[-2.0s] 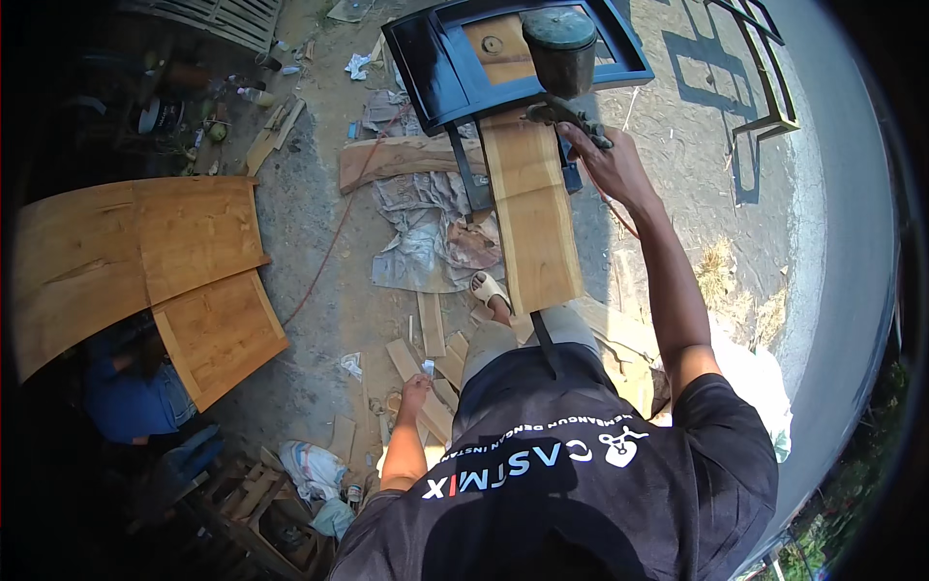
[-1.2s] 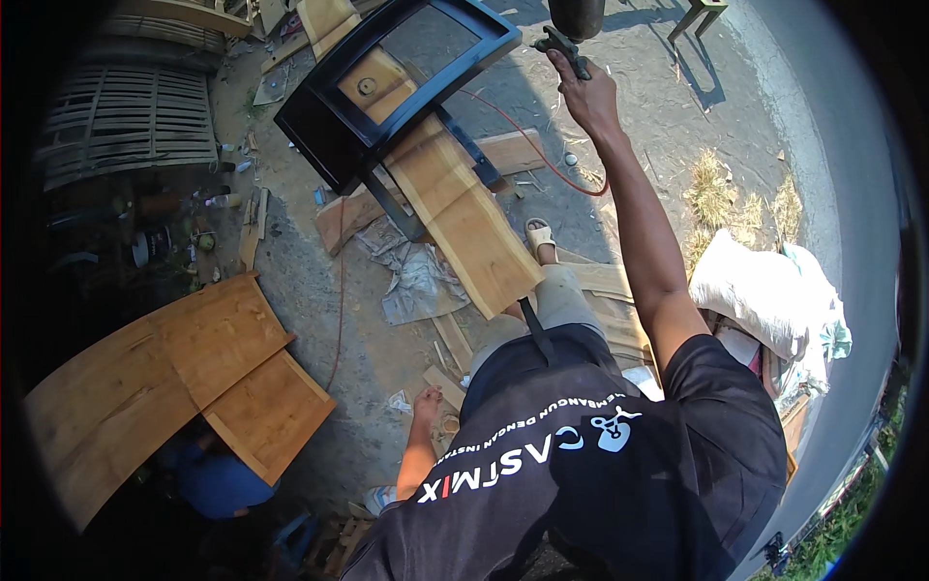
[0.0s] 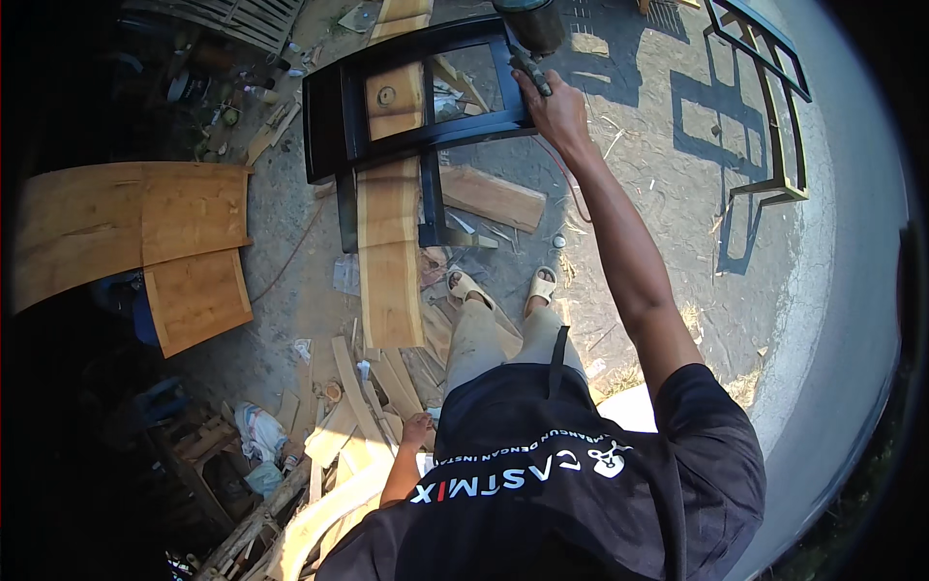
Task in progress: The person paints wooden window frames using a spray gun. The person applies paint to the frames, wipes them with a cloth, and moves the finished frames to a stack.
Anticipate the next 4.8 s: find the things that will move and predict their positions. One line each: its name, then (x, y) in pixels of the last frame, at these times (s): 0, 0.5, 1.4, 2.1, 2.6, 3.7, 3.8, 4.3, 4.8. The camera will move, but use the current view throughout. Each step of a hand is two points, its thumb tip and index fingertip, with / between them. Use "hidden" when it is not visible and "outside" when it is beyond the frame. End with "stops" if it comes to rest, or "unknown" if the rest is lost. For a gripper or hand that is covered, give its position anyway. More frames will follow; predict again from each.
spray gun with dark paint cup: (534, 39) (465, 27) (435, 37) (600, 59) (610, 112) (613, 105) (614, 110) (604, 112) outside
left hand: (427, 413)/(431, 413) (406, 402)/(411, 404) (405, 401)/(409, 403) (405, 396)/(410, 396) (469, 383)/(472, 381) (501, 384)/(503, 385) (504, 382)/(506, 383) (503, 378)/(504, 377) (530, 351)/(533, 353)
right hand: (516, 75)/(541, 88) (445, 61)/(473, 74) (414, 74)/(443, 83) (575, 89)/(575, 107) (623, 151)/(619, 163) (644, 155)/(634, 150) (643, 156)/(635, 152) (634, 156)/(626, 158) (598, 18)/(599, 41)

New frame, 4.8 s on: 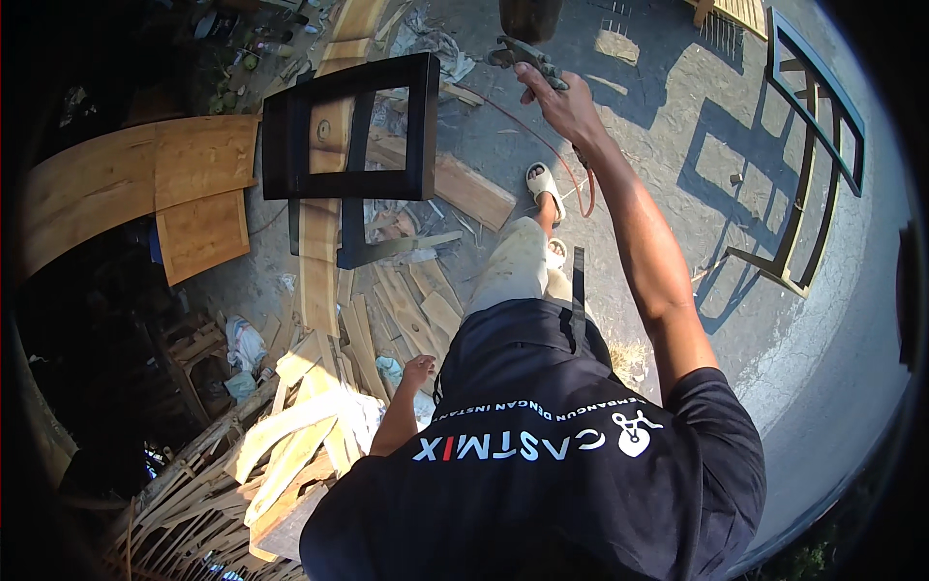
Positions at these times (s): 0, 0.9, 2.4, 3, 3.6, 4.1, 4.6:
spray gun with dark paint cup: (530, 32) outside (235, 46) (248, 61) (321, 21) (294, 32) (264, 46)
left hand: (432, 357)/(436, 358) (529, 106)/(528, 110) outside outside outside outside outside
right hand: (518, 74)/(529, 95) outside (260, 24)/(262, 31) (270, 33)/(276, 36) outside (322, 1)/(327, 8) (292, 17)/(297, 26)

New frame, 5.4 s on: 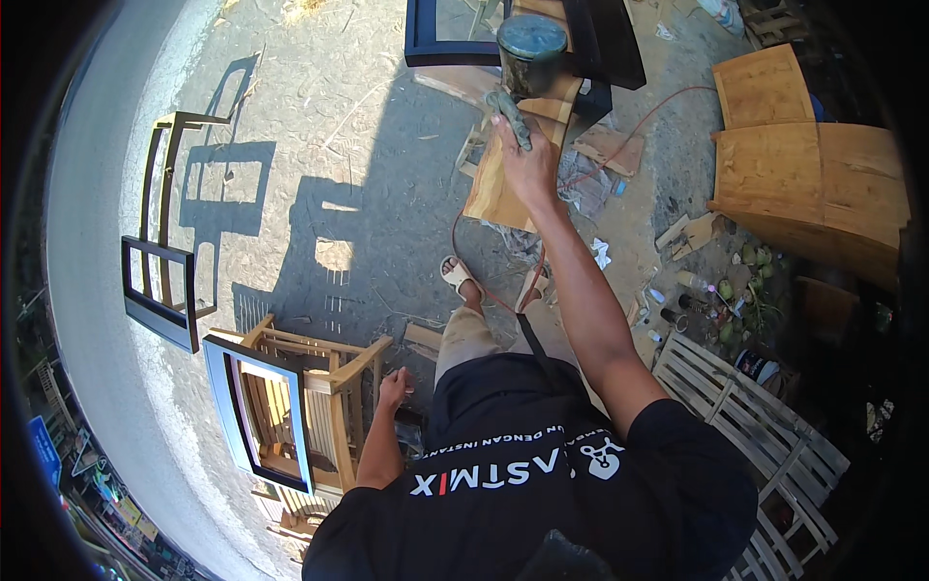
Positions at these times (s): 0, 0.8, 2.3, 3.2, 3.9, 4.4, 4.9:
spray gun with dark paint cup: (525, 81) (693, 140) outside outside outside outside outside
left hand: (403, 367)/(410, 377) (396, 349)/(402, 360) (492, 354)/(502, 361) (464, 337)/(473, 348) (467, 341)/(478, 351) (479, 345)/(490, 355) (480, 340)/(490, 349)
right hand: (498, 120)/(512, 134) (668, 153)/(662, 163) outside (594, 1)/(611, 25) outside/(501, 4) outside/(501, 15) (506, 5)/(522, 26)

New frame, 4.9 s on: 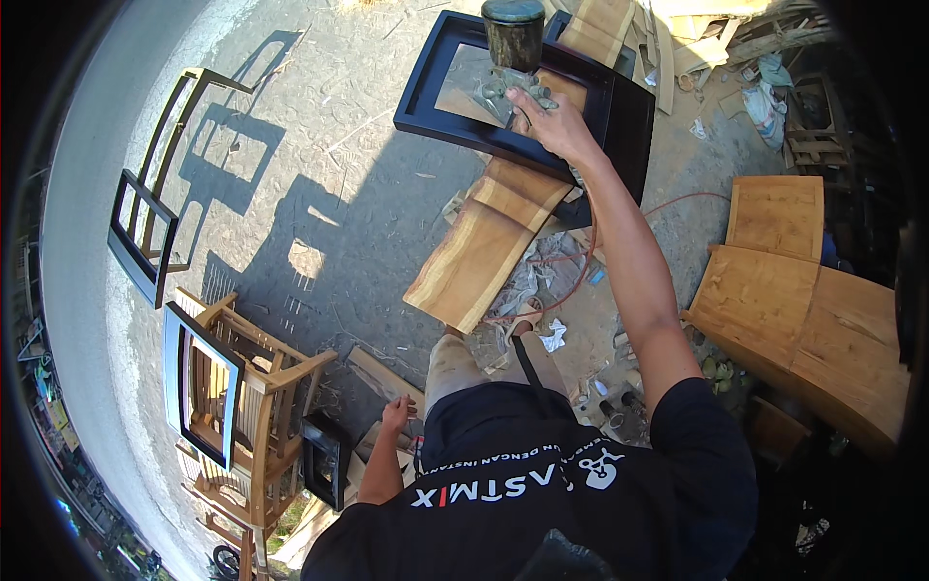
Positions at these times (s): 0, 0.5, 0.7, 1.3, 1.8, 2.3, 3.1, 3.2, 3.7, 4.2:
spray gun with dark paint cup: (517, 58) (533, 35) (571, 57) (645, 147) (651, 132) (683, 219) (709, 154) (708, 173) (715, 133) (693, 173)
left hand: (406, 393)/(414, 403) (398, 396)/(407, 406) (390, 389)/(399, 398) (376, 366)/(382, 377) (376, 359)/(383, 371) (377, 348)/(382, 360) (485, 378)/(484, 388) (507, 376)/(506, 386) (533, 360)/(533, 370) (537, 320)/(537, 331)
right hand: (509, 95)/(523, 119) (508, 65)/(518, 77) (541, 86)/(555, 104) (615, 169)/(621, 191) (616, 153)/(623, 176) (651, 246)/(639, 256) (707, 195)/(695, 187) (711, 220)/(699, 204) (713, 177)/(701, 168) (715, 220)/(699, 201)

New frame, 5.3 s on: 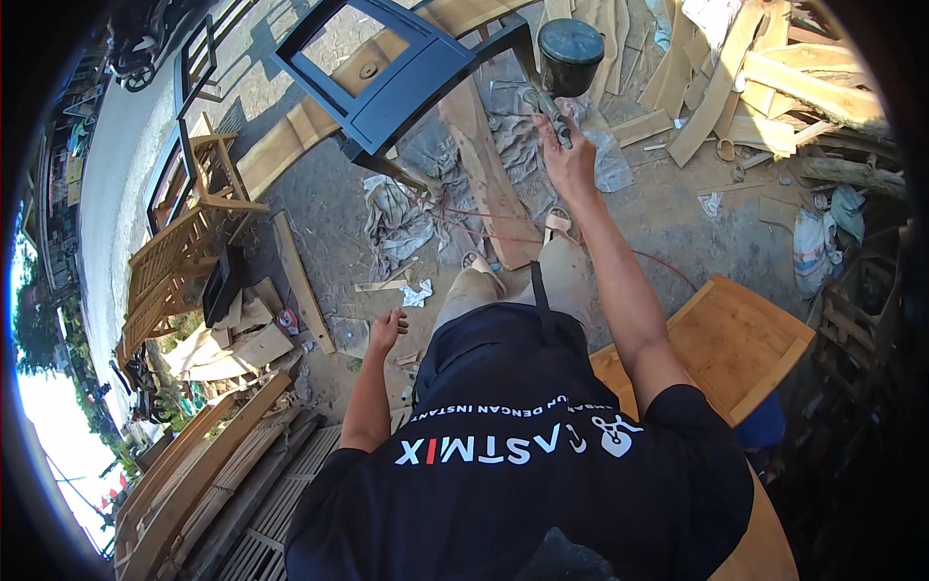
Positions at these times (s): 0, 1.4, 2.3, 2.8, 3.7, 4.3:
spray gun with dark paint cup: (563, 78) (443, 165) (546, 117) (458, 167) (561, 76) (565, 40)
left hand: (397, 309)/(405, 318) (387, 342)/(398, 349) (395, 341)/(405, 349) (391, 352)/(401, 360) (401, 350)/(409, 358) (433, 318)/(444, 328)
right hand: (537, 124)/(547, 120) (426, 211)/(440, 208) (518, 149)/(517, 165) (451, 220)/(454, 214) (531, 108)/(535, 113) (560, 82)/(557, 85)

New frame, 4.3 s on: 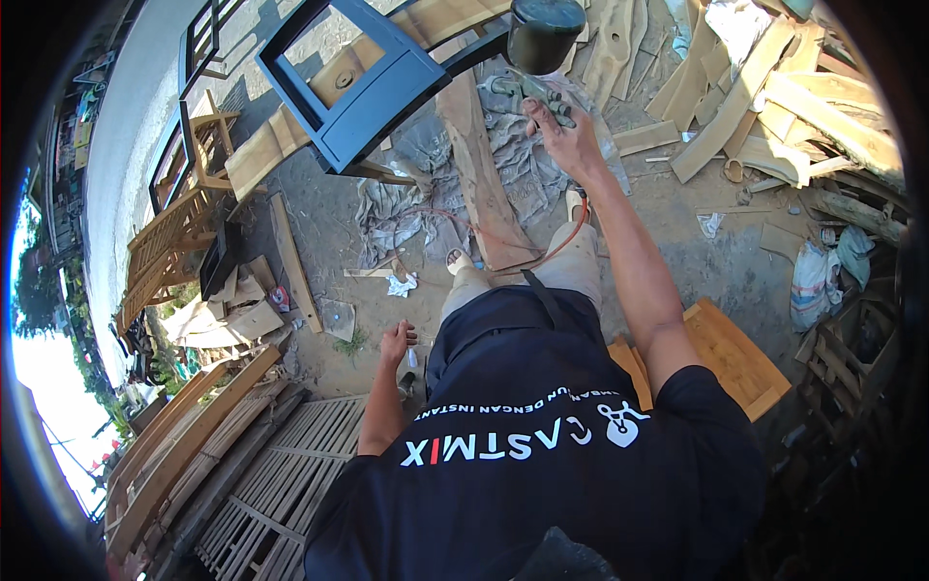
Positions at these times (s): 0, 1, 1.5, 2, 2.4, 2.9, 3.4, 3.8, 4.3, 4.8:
spray gun with dark paint cup: (540, 58) outside outside outside outside outside (354, 18) (302, 17) (285, 3) (312, 49)
left hand: (404, 320)/(414, 329) (520, 334)/(532, 343) (479, 272)/(492, 279) (536, 290)/(551, 296) (566, 281)/(581, 286) (562, 273)/(577, 277) (569, 271)/(586, 271) (565, 292)/(582, 291) (550, 295)/(568, 294) (551, 289)/(568, 288)
right hand: (527, 108)/(529, 108) outside/(500, 14) outside/(490, 10) outside outside outside (381, 26)/(404, 35) (313, 34)/(338, 37) (285, 19)/(308, 21) (336, 56)/(372, 56)

